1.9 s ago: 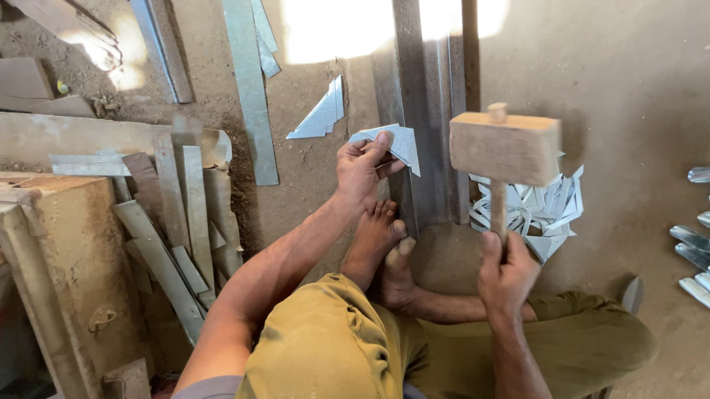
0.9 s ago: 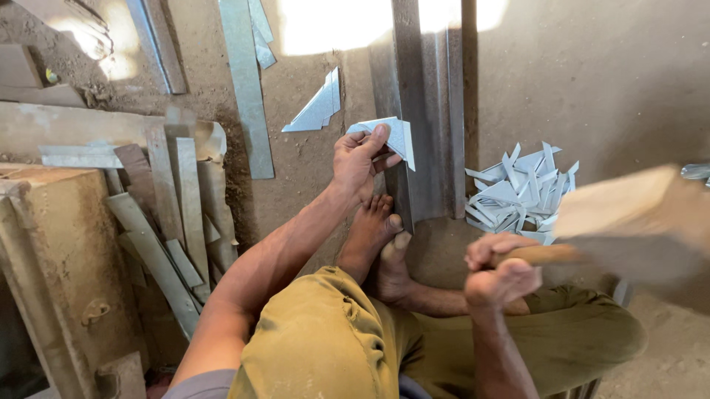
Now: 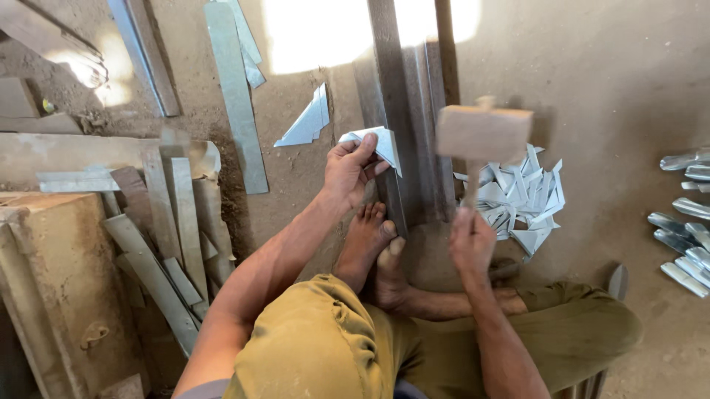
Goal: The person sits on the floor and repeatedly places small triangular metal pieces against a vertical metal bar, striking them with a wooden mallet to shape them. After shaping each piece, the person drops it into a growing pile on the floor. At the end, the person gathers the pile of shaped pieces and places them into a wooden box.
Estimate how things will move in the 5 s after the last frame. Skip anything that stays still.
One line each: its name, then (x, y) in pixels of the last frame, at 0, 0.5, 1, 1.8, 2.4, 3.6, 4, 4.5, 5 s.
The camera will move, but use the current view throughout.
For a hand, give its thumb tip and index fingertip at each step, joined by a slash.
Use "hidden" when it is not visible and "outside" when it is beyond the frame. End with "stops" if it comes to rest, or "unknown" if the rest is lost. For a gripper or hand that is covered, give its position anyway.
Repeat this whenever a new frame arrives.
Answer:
wooden mallet: (483, 142) (655, 241) (621, 202) (495, 149) (530, 147) (542, 204) (438, 190) (469, 173) (541, 196)
triangular sheet-metal piece: (380, 145) (383, 147) (382, 148) (382, 146) (437, 140) hidden hidden hidden hidden
triangular sheet-metal piece: (306, 122) (306, 122) (306, 122) (306, 122) (306, 122) (306, 122) (316, 112) (385, 173) (386, 171)
left hand: (371, 136)/(377, 141) (382, 150)/(367, 127) (379, 148)/(364, 131) (386, 146)/(365, 124) (413, 172)/(420, 155) (444, 209)/(463, 186) (303, 131)/(296, 108) (386, 170)/(387, 152) (386, 169)/(387, 157)
right hand: (463, 212)/(456, 223) (581, 281)/(537, 264) (512, 239)/(477, 238) (466, 221)/(454, 239) (495, 216)/(491, 203) (503, 258)/(503, 245) (443, 249)/(450, 233) (466, 244)/(466, 235) (484, 255)/(473, 244)

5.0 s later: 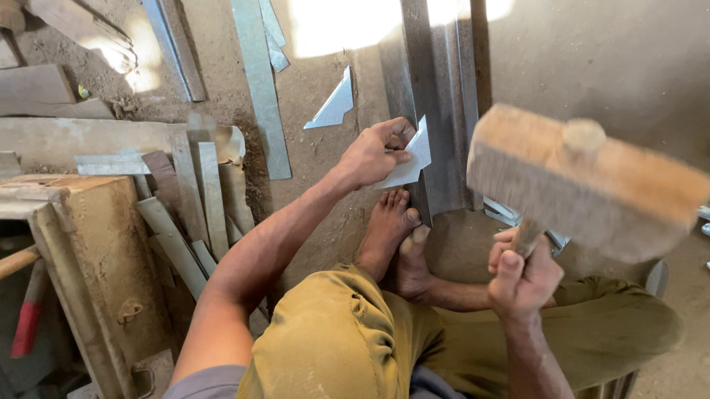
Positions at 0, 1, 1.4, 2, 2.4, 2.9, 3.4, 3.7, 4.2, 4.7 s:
wooden mallet: (577, 186) (626, 216) (631, 219) (666, 146) (453, 146) (560, 137) (549, 147) (511, 148) (502, 165) (501, 172)
triangular sheet-metal piece: (410, 158) (410, 153) (408, 148) (413, 139) (407, 148) (461, 129) (459, 129) (456, 129) (442, 149) (425, 171)
left hand: (410, 156)/(411, 144) (403, 153)/(404, 141) (400, 150)/(398, 143) (410, 146)/(396, 139) (407, 148)/(393, 151) (441, 104)/(443, 99) (446, 117)/(435, 113) (443, 113)/(434, 109) (440, 146)/(451, 138) (425, 163)/(422, 159)
right hand: (511, 246)/(499, 236) (523, 256)/(506, 250) (516, 235)/(497, 236) (553, 227)/(519, 228) (474, 210)/(459, 226) (535, 224)/(541, 212) (511, 225)/(524, 207) (499, 227)/(517, 211) (501, 233)/(526, 210) (483, 211)/(499, 195)

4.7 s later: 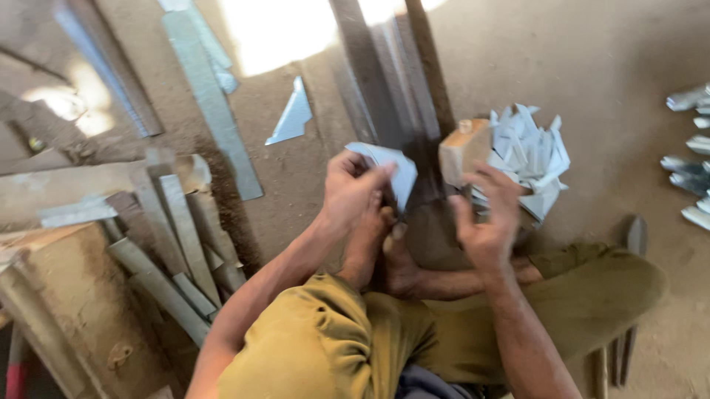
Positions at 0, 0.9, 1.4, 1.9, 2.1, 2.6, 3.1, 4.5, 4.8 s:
wooden mallet: (465, 157) (483, 150) (476, 124) (487, 104) (581, 182) (452, 106) (606, 101) (490, 114) (509, 119)
triangular sheet-metal piece: (390, 168) (368, 130) (369, 129) (368, 128) (368, 130) (368, 130) (366, 127) (434, 110) (428, 125)
left hand: (390, 161)/(387, 157) (350, 125)/(352, 127) (350, 125)/(351, 126) (353, 123)/(353, 125) (351, 123)/(351, 125) (352, 124)/(354, 124) (346, 115)/(341, 109) (412, 142)/(425, 118) (406, 155)/(411, 145)
right hand: (454, 198)/(467, 181) (478, 229)/(485, 214) (477, 196)/(477, 194) (471, 190)/(468, 197) (483, 210)/(471, 210) (458, 182)/(454, 192) (530, 192)/(508, 199) (479, 186)/(486, 161) (488, 192)/(494, 169)

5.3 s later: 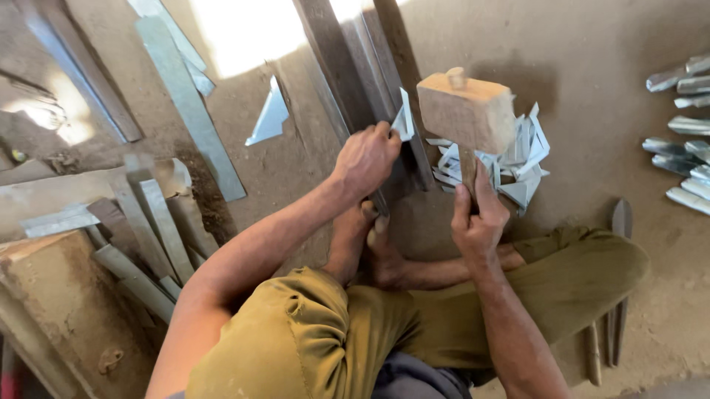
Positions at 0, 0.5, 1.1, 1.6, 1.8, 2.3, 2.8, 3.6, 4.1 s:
wooden mallet: (466, 120) (470, 109) (404, 171) (456, 137) (450, 132) (492, 143) (450, 110) (404, 115) (554, 116)
triangular sheet-metal piece: (270, 116) (270, 116) (276, 104) (351, 151) (351, 147) (350, 145) (348, 142) (344, 137) (345, 133)
left hand: (383, 152)/(388, 140) (385, 152)/(389, 143) (280, 122)/(263, 100) (352, 148)/(350, 132) (353, 146)/(349, 129) (350, 145)/(352, 133) (347, 142)/(349, 128) (342, 140)/(341, 129) (345, 137)/(336, 132)
right hand: (460, 180)/(476, 156) (468, 178)/(484, 155) (420, 223)/(429, 196) (452, 210)/(457, 198) (447, 209)/(450, 208) (450, 207)/(449, 212) (456, 197)/(460, 207) (425, 194)/(435, 201) (457, 188)/(441, 203)

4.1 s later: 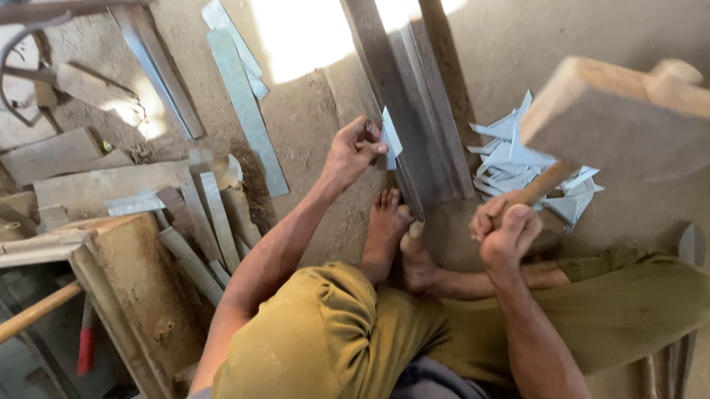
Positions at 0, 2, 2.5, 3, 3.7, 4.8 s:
wooden mallet: (616, 127) hidden hidden (502, 135) (504, 105) (481, 125)
triangular sheet-metal piece: (389, 139) hidden hidden hidden (386, 148) (427, 123)

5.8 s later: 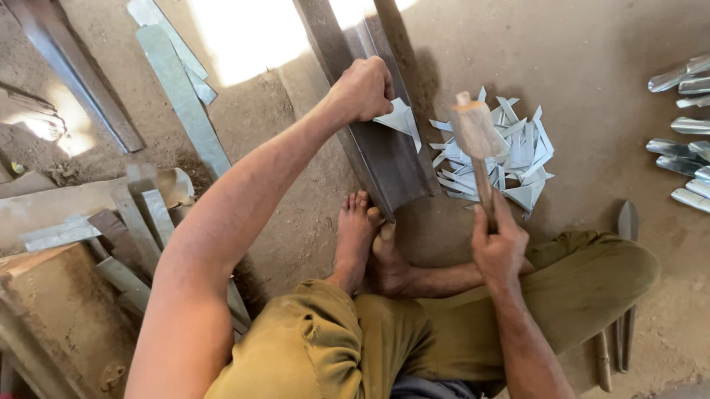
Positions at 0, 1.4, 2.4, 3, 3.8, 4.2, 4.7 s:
wooden mallet: (476, 139) (468, 160) (460, 134) (437, 110) (483, 94) (616, 238) (431, 114)
triangular sheet-metal piece: (401, 120) (341, 130) (349, 133) stops
left hand: (390, 106)/(391, 97) (337, 132)/(340, 127) (331, 127)/(336, 124) (330, 124)/(334, 122) (329, 122)/(331, 118) (351, 130)/(331, 112) (351, 134)/(331, 118)
right hand: (476, 208)/(491, 188) (467, 210)/(480, 207) (456, 205)/(463, 216) (451, 196)/(448, 210) (465, 180)/(452, 202) (557, 241)/(499, 230) (459, 185)/(439, 207)

